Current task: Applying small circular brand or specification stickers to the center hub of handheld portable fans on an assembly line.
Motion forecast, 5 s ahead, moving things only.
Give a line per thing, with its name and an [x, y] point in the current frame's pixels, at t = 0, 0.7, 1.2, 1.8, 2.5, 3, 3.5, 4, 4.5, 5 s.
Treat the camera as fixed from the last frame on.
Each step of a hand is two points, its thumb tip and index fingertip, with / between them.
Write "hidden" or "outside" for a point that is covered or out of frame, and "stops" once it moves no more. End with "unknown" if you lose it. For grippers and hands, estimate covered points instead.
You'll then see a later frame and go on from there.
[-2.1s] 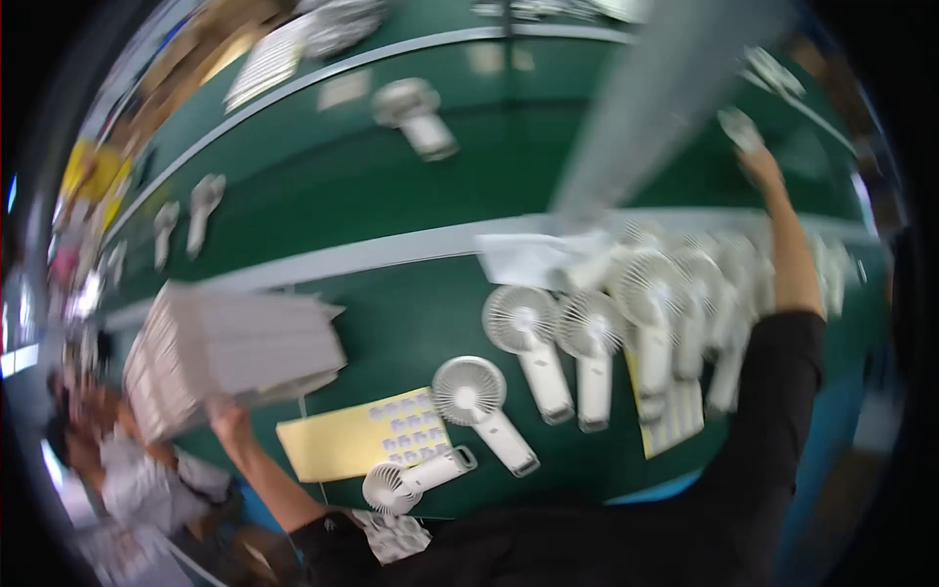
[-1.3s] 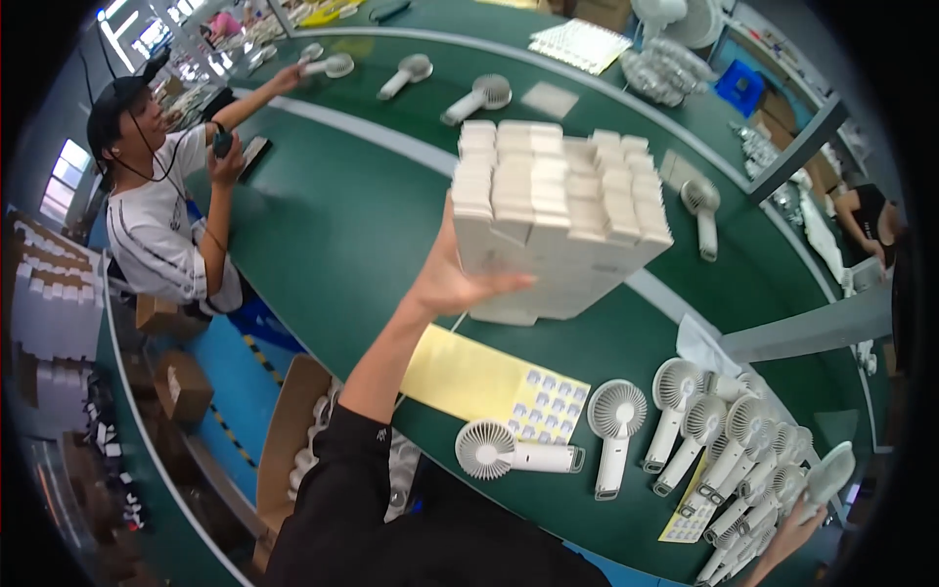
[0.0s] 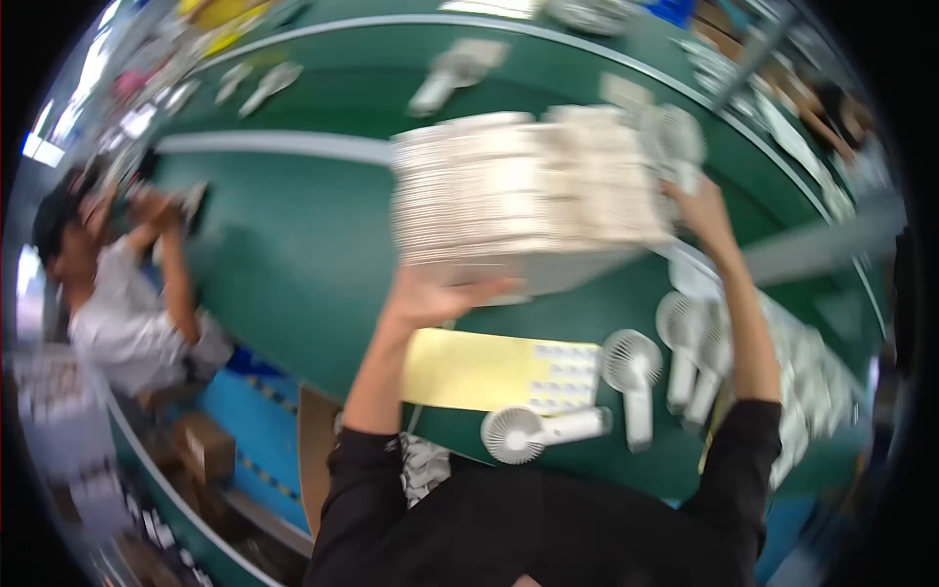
stack of flat white cartons: [528, 203] [459, 192] [440, 180] [406, 182] [428, 182] [480, 200] [440, 211] [470, 193] [514, 206] [533, 229]
white handheld fan: [668, 154] [814, 349] [823, 453] [799, 462] [799, 450] hidden hidden hidden hidden hidden
white handheld fan: [681, 147] [813, 341] [828, 456] [799, 454] [799, 446] hidden hidden hidden hidden hidden
white handheld fan: [452, 75] [452, 75] [452, 75] [452, 75] [452, 75] [452, 75] [550, 99] [615, 247] [641, 279] [641, 279]
left hand: [505, 294]/[487, 237] [441, 233]/[415, 179] [424, 254]/[399, 230] [391, 203]/[369, 163] [411, 228]/[389, 197] [485, 269]/[452, 198] [443, 281]/[398, 208] [467, 266]/[444, 214] [494, 280]/[470, 205] [477, 294]/[450, 201]
right hand: [668, 189]/[670, 181] [785, 381]/[796, 369] [808, 454]/[813, 453] [784, 465]/[789, 471] [796, 458]/[794, 459] [805, 340]/[813, 328] [523, 118]/[551, 111] [616, 285]/[638, 270] [539, 299]/[577, 176] [528, 317]/[550, 217]

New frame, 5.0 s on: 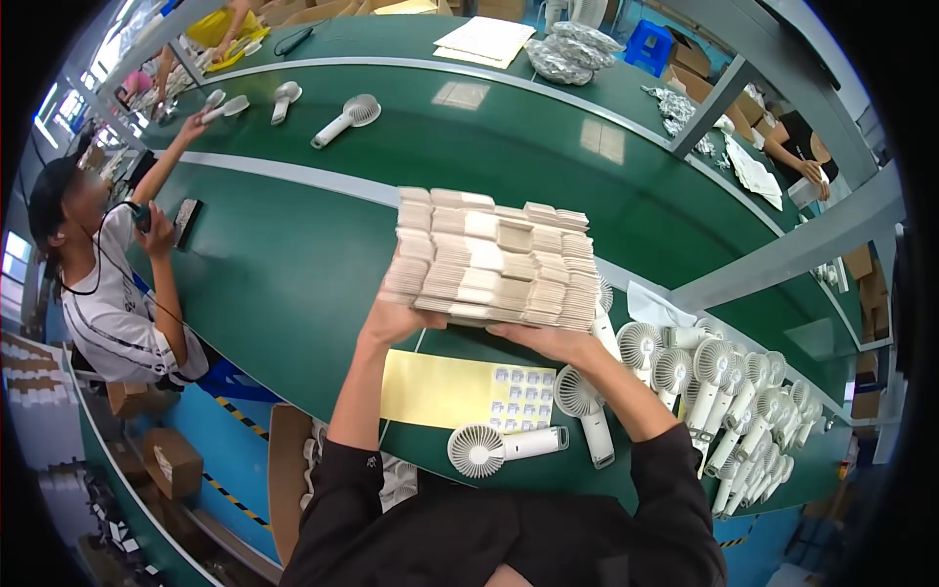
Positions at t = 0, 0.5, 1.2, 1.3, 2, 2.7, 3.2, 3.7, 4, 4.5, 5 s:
stack of flat white cartons: [494, 261] [481, 231] [493, 198] [488, 201] [506, 223] [376, 253] [354, 280] [361, 279] [361, 282] [365, 279] [355, 285]
left hand: [444, 318]/[423, 235] [435, 296]/[426, 234] [462, 277]/[435, 203] [461, 278]/[436, 207] [460, 283]/[439, 212] [379, 200]/[370, 233] [353, 232]/[320, 253] [368, 228]/[341, 239] [366, 223]/[341, 235] [357, 223]/[337, 243] [326, 208]/[316, 207]
right hand: [489, 338]/[510, 251] [489, 315]/[533, 224] [497, 285]/[503, 252] [495, 284]/[502, 251] [498, 302]/[507, 268] [398, 235]/[401, 239] [357, 267]/[367, 277] [366, 262]/[370, 264] [370, 277]/[408, 307] [368, 272]/[389, 286] [441, 381]/[461, 329]

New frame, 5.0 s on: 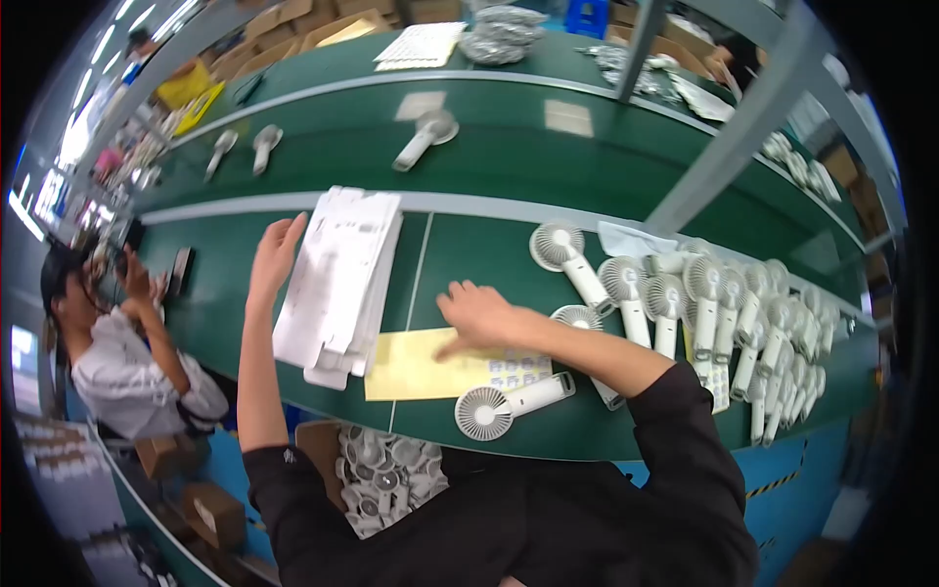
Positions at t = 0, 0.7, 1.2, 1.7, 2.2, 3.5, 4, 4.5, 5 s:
yellow sticker sheet: [455, 364] [505, 250] [595, 235] [693, 319] [748, 333] [504, 273] [448, 312] [477, 242] [418, 221]
white handheld fan: hidden hidden hidden hidden hidden [814, 389] [812, 391] [826, 388] [439, 363]
white handheld fan: hidden hidden hidden hidden hidden [804, 386] [817, 409] [833, 389] [464, 345]
white handheld fan: [508, 405] [517, 404] [501, 335] [544, 317] [553, 317] stops
white handheld fan: [427, 138] [427, 138] [427, 138] [427, 138] [432, 147] [519, 291] stops
left hand: [301, 220]/[295, 224] [500, 410]/[501, 366] [484, 349]/[512, 333] [522, 291]/[547, 283] [488, 156]/[462, 158] [453, 269]/[460, 251] [394, 293]/[423, 279] [417, 222]/[442, 205] [384, 224]/[404, 230]
right hand: [437, 355]/[447, 304] [514, 240]/[526, 248] [609, 225]/[604, 228] [727, 336]/[729, 324] [769, 350]/[770, 343] [806, 389]/[817, 392] [803, 394]/[803, 402] [813, 403]/[818, 403] [448, 391]/[465, 365]

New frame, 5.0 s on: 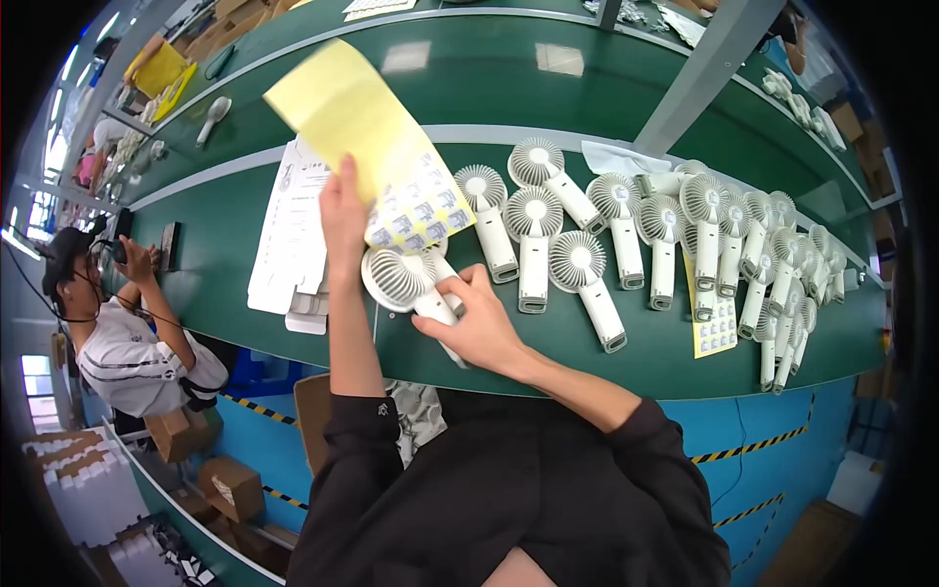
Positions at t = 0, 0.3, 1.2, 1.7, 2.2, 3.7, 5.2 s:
yellow sticker sheet: [374, 147] [417, 196] [435, 129] [479, 83] [353, 105] [448, 68] [388, 113]
white handheld fan: [414, 296] [434, 320] [509, 316] stops
white handheld fan: [437, 274] [450, 257] stops
white handheld fan: [293, 81] [293, 81] [293, 81] [293, 81] [293, 81] [524, 115] [519, 174]
left hand: [345, 158]/[369, 163] [378, 188]/[400, 196] [390, 161]/[412, 143] [405, 161]/[386, 103] [315, 116]/[304, 89] [523, 114]/[481, 67] [383, 120]/[380, 90]
right hand: [423, 325]/[443, 297] [446, 351]/[466, 322] [490, 193]/[472, 193] [502, 69]/[483, 84] [452, 61]/[452, 93] [518, 161]/[527, 147] [517, 208]/[530, 199]

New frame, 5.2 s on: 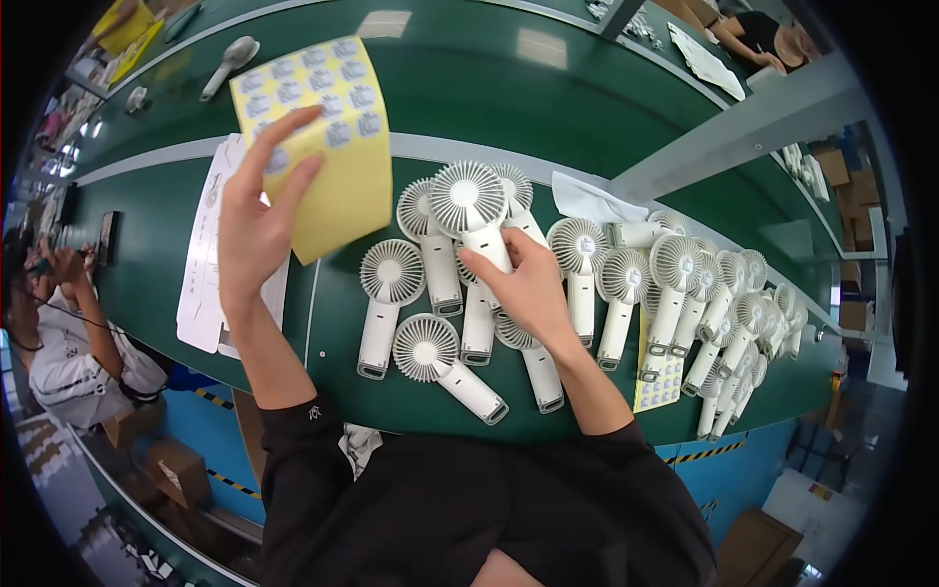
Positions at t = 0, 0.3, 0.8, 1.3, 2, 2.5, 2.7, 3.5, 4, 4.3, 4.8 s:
yellow sticker sheet: [320, 144] [323, 162] [356, 161] [344, 144] [420, 158] stops
white handheld fan: [475, 217] [455, 213] [445, 238] [445, 238] [452, 231] [453, 234] [453, 235] [454, 239] [457, 242] stops
left hand: [313, 155]/[313, 112] [326, 179]/[328, 135] [355, 184]/[360, 144] [352, 155]/[346, 120] [429, 195]/[430, 172] stops
right hand: [467, 257]/[483, 241] [442, 249]/[464, 236] [441, 213]/[458, 188] [438, 153]/[437, 140] [455, 199]/[461, 191] stops

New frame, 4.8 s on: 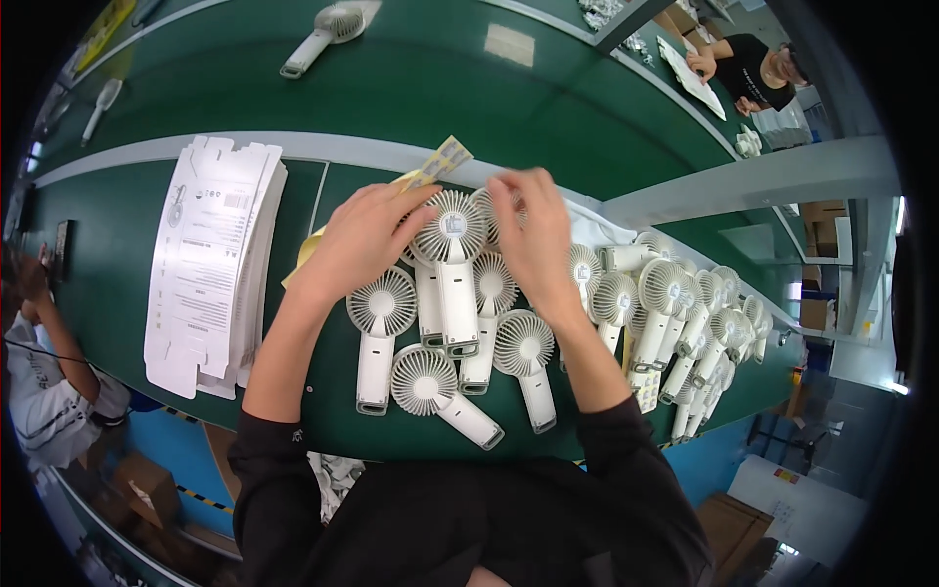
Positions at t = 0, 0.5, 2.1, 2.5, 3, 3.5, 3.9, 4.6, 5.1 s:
yellow sticker sheet: [411, 179] [387, 145] [187, 88] [226, 84] [280, 74] [497, 172] [521, 160] [472, 113] [296, 76]
white handheld fan: [453, 260] [484, 212] [522, 101] [548, 99] stops
white handheld fan: [324, 38] [324, 38] [324, 38] [408, 31] [460, 21] [414, 193] [462, 185] [419, 164] [556, 195]
left hand: [427, 214]/[432, 189] [405, 170]/[409, 129] [179, 130]/[176, 87] [222, 127]/[213, 73] [283, 128]/[302, 83] [458, 212]/[459, 148] [468, 212]/[475, 159] [406, 148]/[403, 125] [265, 92]/[275, 76]
right hand: [471, 205]/[484, 198] [475, 254]/[500, 240] [497, 96]/[511, 114] [403, 49]/[437, 64] [455, 80]/[463, 90] [420, 251]/[405, 240] [433, 254]/[421, 222] [392, 233]/[413, 203] [498, 210]/[487, 211]

